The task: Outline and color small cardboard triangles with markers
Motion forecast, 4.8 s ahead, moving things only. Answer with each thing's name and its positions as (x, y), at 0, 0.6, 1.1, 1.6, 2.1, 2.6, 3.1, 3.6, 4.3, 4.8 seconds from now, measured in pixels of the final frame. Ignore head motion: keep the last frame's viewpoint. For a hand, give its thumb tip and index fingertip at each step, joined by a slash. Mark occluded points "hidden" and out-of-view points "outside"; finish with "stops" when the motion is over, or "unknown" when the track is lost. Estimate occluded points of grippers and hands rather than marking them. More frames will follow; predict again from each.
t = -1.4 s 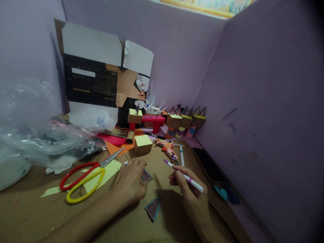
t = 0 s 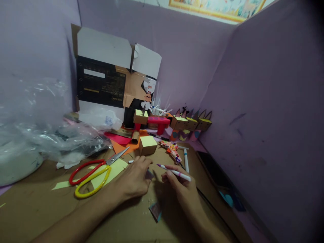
white marker with purple tip: (175, 172) (168, 170) (174, 169) (171, 171) (174, 170) (177, 171) (188, 176) (185, 178) (181, 183) (181, 182)
blue-edged cardboard triangle: (149, 174) (151, 174) (152, 176) (155, 174) (157, 173) (159, 174) (158, 178) stops
left hand: (149, 179)/(153, 165) (147, 174)/(157, 160) (154, 183)/(147, 170) (154, 183)/(158, 164) (156, 182)/(160, 157) (157, 179)/(155, 187) (152, 182)/(152, 190) (151, 184)/(151, 192) (151, 183)/(156, 191) (151, 183)/(152, 192)
right hand: (167, 171)/(165, 167) (158, 172)/(159, 167) (164, 169)/(165, 162) (161, 174)/(163, 167) (163, 174)/(166, 166) (164, 174)/(167, 166) (185, 171)/(180, 170) (179, 176)/(175, 174) (174, 180)/(170, 181) (175, 178)/(171, 179)

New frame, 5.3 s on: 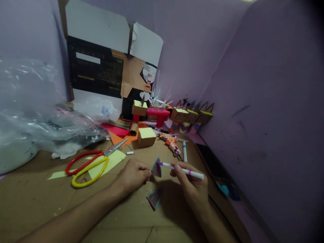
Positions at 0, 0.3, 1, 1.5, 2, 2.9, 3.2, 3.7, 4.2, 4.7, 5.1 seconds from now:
right hand: (175, 167)/(170, 168) (174, 169)/(169, 173) (171, 170)/(167, 174) (171, 171)/(167, 175) (173, 170)/(169, 174) (176, 168)/(171, 174) (177, 168)/(173, 174) (178, 168)/(174, 174) (178, 167)/(173, 173) (175, 168)/(171, 168) (174, 170)/(169, 171)

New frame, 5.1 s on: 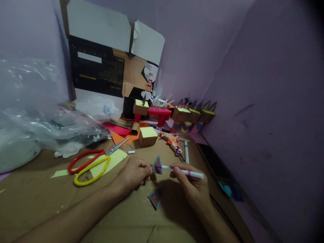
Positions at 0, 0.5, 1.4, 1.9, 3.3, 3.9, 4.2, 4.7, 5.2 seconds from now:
white marker with purple tip: (181, 171) (180, 174) (178, 175) (184, 167) (180, 173) (182, 167) (183, 167) (189, 169) (184, 173)
right hand: (176, 169)/(170, 171) (175, 170)/(171, 174) (172, 172)/(168, 176) (178, 166)/(175, 162) (174, 169)/(170, 171) (177, 166)/(173, 162) (177, 165)/(173, 162) (185, 165)/(180, 167) (179, 168)/(174, 174)

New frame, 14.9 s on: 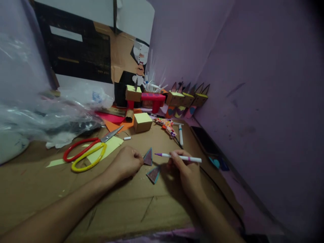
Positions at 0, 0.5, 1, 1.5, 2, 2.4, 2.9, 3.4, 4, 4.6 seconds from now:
white marker with purple tip: (178, 157) (176, 160) (175, 159) (173, 160) (173, 162) (170, 161) (169, 162) (171, 164) (172, 161) (172, 166)
right hand: (172, 154)/(171, 159) (172, 155)/(168, 158) (170, 155)/(168, 158) (168, 157)/(166, 159) (167, 157)/(166, 161) (165, 158)/(162, 160) (164, 161)/(162, 162) (165, 160)/(163, 164) (167, 158)/(164, 162) (167, 161)/(165, 166)

